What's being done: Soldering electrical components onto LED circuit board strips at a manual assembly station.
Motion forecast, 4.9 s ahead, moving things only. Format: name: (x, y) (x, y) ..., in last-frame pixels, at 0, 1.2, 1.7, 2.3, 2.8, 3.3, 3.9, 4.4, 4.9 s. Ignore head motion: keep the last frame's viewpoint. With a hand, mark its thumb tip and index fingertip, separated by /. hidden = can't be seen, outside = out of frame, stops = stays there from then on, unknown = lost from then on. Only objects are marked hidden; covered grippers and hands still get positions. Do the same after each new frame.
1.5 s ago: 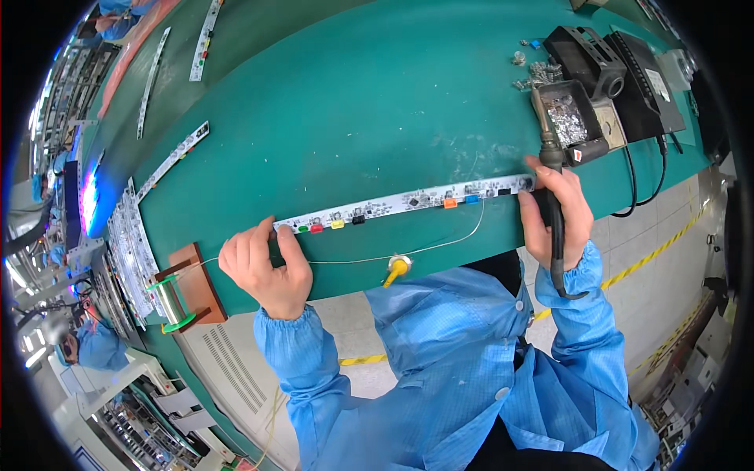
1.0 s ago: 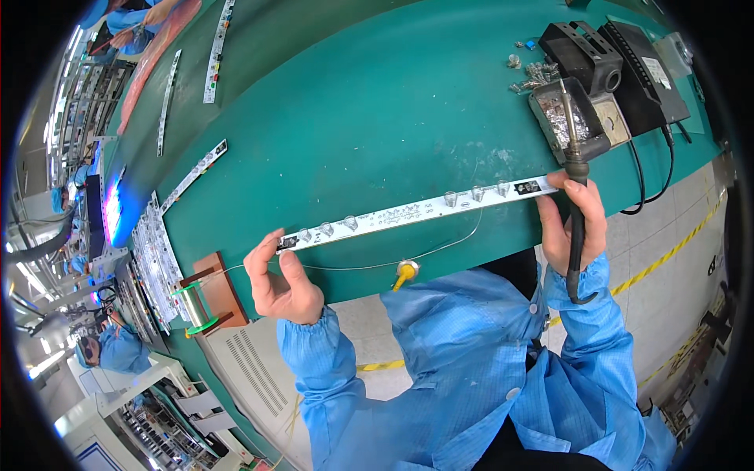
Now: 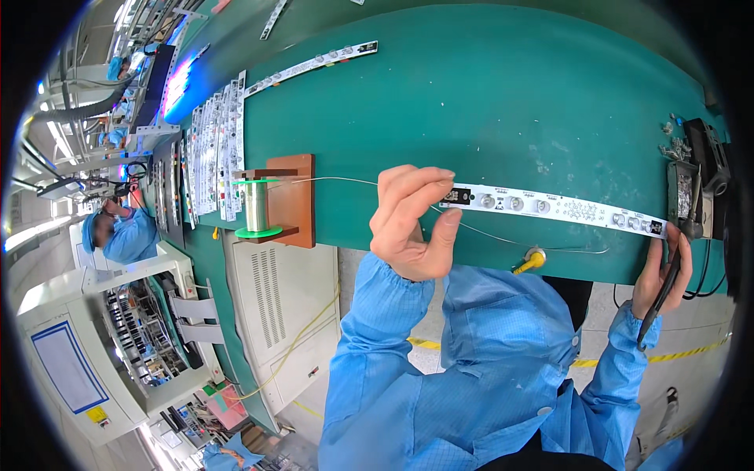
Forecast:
soldering iron: (683, 235) (673, 239) (675, 235) (678, 231) (656, 220) (668, 229) (710, 244) (676, 261) (672, 259)
solder wire: (483, 233) (483, 233) (483, 233) (483, 233) (483, 233) (487, 255) (490, 266) (489, 250) (489, 249)
white LED circuit strip: (565, 208) (530, 41) outside stops
white LED circuit strip: (310, 65) (310, 65) (304, 68) (571, 176) (582, 194) (588, 201) (583, 202) (574, 201) (570, 200)
left hand: (458, 203)/(446, 184) (344, 58)/(356, 57) (318, 77)/(326, 56) (532, 181)/(524, 120) (507, 231)/(512, 209) (585, 279)/(597, 275) (611, 279)/(614, 278) (602, 260)/(600, 263) (608, 252)/(607, 256)

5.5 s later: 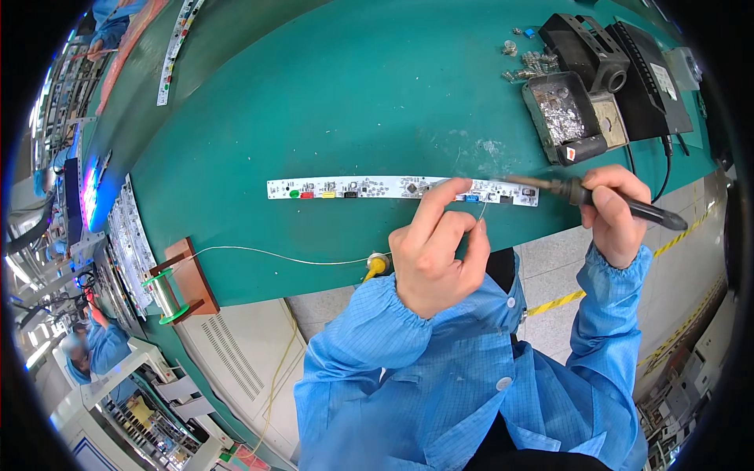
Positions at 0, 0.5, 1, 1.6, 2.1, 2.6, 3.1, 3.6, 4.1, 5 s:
soldering iron: (580, 193) (584, 178) (566, 168) (577, 156) (565, 163) (560, 163) (568, 160) stops
white LED circuit strip: (405, 186) (401, 184) (388, 192) (389, 210) (381, 202) (314, 84) (187, 28) stops
white LED circuit strip: hidden hidden hidden hidden hidden hidden hidden (141, 218) (142, 220) (389, 204)
white LED circuit strip: hidden hidden hidden hidden hidden hidden hidden hidden (145, 220) (356, 176)
left hand: (475, 223)/(468, 228) (276, 207)/(261, 190) (245, 217)/(240, 201) (266, 270)/(245, 248) (260, 249)/(244, 232) (185, 156)/(198, 149) (105, 230)/(108, 218) (161, 248)/(148, 251) (164, 242)/(163, 250) (315, 217)/(311, 193)
right hand: (593, 196)/(579, 186) (570, 208)/(581, 178) (536, 189)/(563, 177) (546, 182)/(574, 159) (535, 188)/(561, 172) (535, 189)/(562, 164) (550, 168)/(572, 143) unknown

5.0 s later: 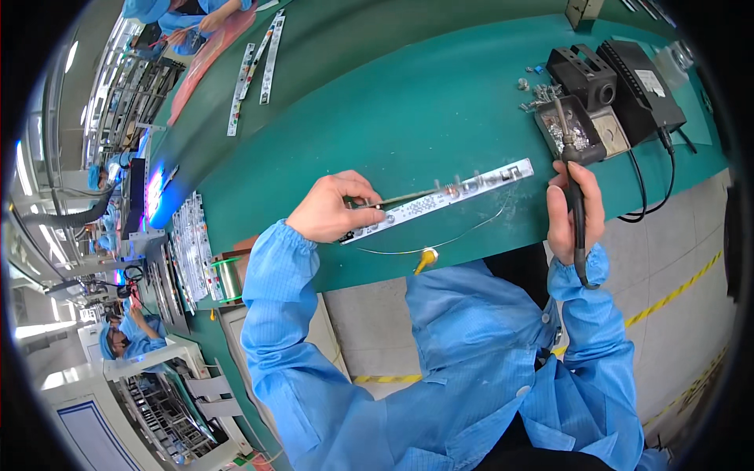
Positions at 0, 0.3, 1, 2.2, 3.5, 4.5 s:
soldering iron: (571, 162) (564, 159) (578, 156) (548, 159) (550, 194) (451, 264)
solder wire: (401, 252) (401, 252) (401, 252) (385, 280) (352, 285) (312, 293)
white LED circuit strip: (438, 200) (425, 191) (425, 191) (434, 212) (439, 214) (411, 223)
white LED circuit strip: (412, 195) (424, 172) (391, 92) (416, 176) stops
left hand: (380, 218)/(377, 201) (377, 186)/(375, 179) (361, 162)/(349, 143) (501, 272)/(497, 264) (507, 302)/(501, 284) (406, 304)/(408, 292)
right hand: (552, 189)/(570, 162) (547, 189)/(561, 158) (586, 180)/(588, 151) (538, 198)/(538, 162) (545, 236)/(553, 199) (453, 292)/(459, 268)

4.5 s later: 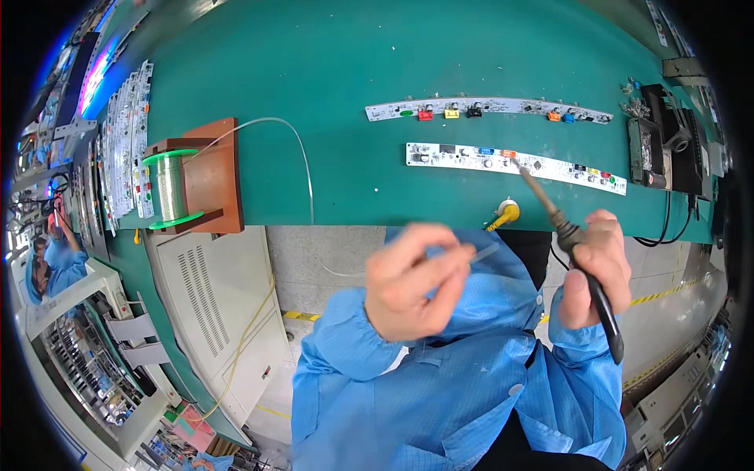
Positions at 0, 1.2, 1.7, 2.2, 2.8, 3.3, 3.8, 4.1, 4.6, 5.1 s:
soldering iron: (570, 239) (523, 235) (533, 236) (651, 215) (652, 202) (652, 199) (648, 184) (621, 154) (630, 161) (633, 230)
solder wire: (312, 224) (314, 210) (315, 211) (384, 190) (482, 280) (482, 280) (482, 280) (482, 280) (381, 213) (466, 244)
white LED circuit strip: (524, 165) (522, 165) (525, 163) (559, 168) (591, 36) outside outside stops
white LED circuit strip: (492, 105) (492, 105) (492, 105) (492, 105) (492, 105) (492, 105) (517, 133) (502, 160) (507, 166) (546, 168)
left hand: (454, 264)/(471, 251) (454, 191)/(452, 190) (454, 196)/(452, 195) (470, 196)/(466, 200) (447, 57)/(474, 22) outside (463, 145)/(469, 139) (446, 146)/(457, 142) (427, 231)/(440, 225) (573, 284)/(588, 273)
right hand: (567, 275)/(578, 248) (521, 247)/(522, 243) (531, 247)/(533, 244) (645, 229)/(652, 210) (639, 226)/(651, 204) (637, 222)/(650, 199) (636, 206)/(650, 184) (605, 179)/(624, 154) (611, 181)/(630, 162) (604, 259)/(645, 242)

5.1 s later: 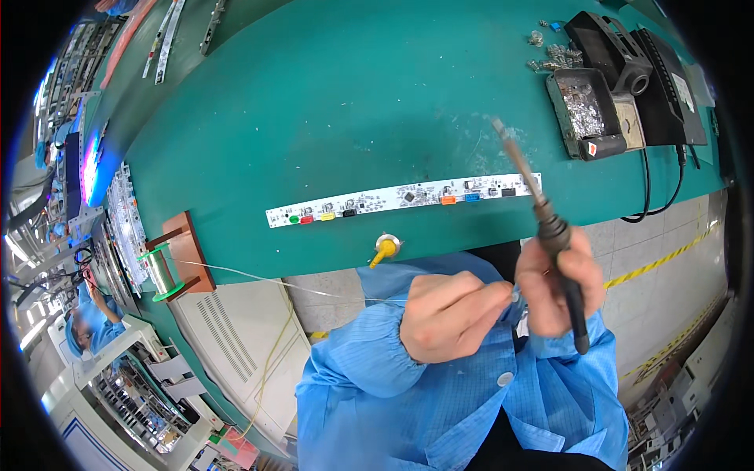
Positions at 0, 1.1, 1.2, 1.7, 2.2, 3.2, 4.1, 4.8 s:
soldering iron: (554, 233) (573, 185) (573, 185) (574, 184) (634, 195) (571, 157) (573, 166) (586, 156)
solder wire: (324, 293) (307, 268) (307, 269) (306, 269) (317, 268) (334, 281) stops
left hand: (496, 301)/(504, 291) (474, 226)/(467, 228) (473, 226)/(467, 227) (477, 226)/(469, 226) (478, 229)/(472, 229) (277, 219)/(274, 210) (255, 230)/(253, 219) (282, 240)/(268, 220)
right hand: (524, 273)/(562, 254) (597, 191)/(581, 172) (598, 189)/(581, 172) (599, 190)/(581, 171) (642, 239)/(642, 204) (549, 181)/(565, 150) (545, 196)/(577, 180) (562, 181)/(591, 159)

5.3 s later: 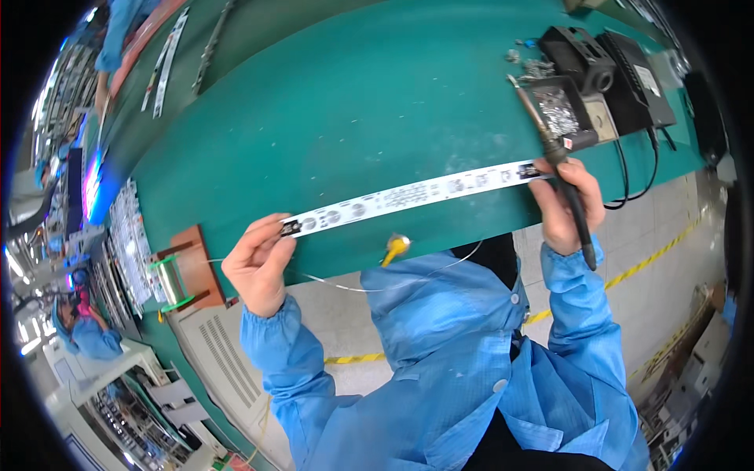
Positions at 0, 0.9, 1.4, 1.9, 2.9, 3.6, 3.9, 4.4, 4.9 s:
soldering iron: (556, 157) (575, 152) (561, 151) (596, 165) (596, 158) (560, 142) (559, 140) (600, 162) (594, 159)
solder wire: (353, 288) (353, 288) (353, 288) (353, 288) (353, 288) (313, 270) (340, 280) (338, 263) hidden
white LED circuit strip: (412, 195) (385, 171) (260, 11) (239, 15) stops
white LED circuit strip: hidden hidden outside outside (356, 77) (421, 188) (421, 185) (433, 188) (433, 188)
left hand: (288, 243)/(277, 224) (246, 205)/(258, 200) (243, 44)/(246, 45) outside (187, 167)/(200, 159) (399, 283)/(408, 266) (461, 259)/(468, 249) (500, 239)/(513, 219) (506, 79)/(493, 74)
right hand: (534, 187)/(558, 165) (562, 183)/(581, 149) (552, 187)/(567, 153) (582, 201)/(602, 176) (579, 193)/(597, 166) (549, 171)/(555, 144) (551, 174)/(556, 144) (586, 206)/(602, 169) (580, 202)/(596, 166)

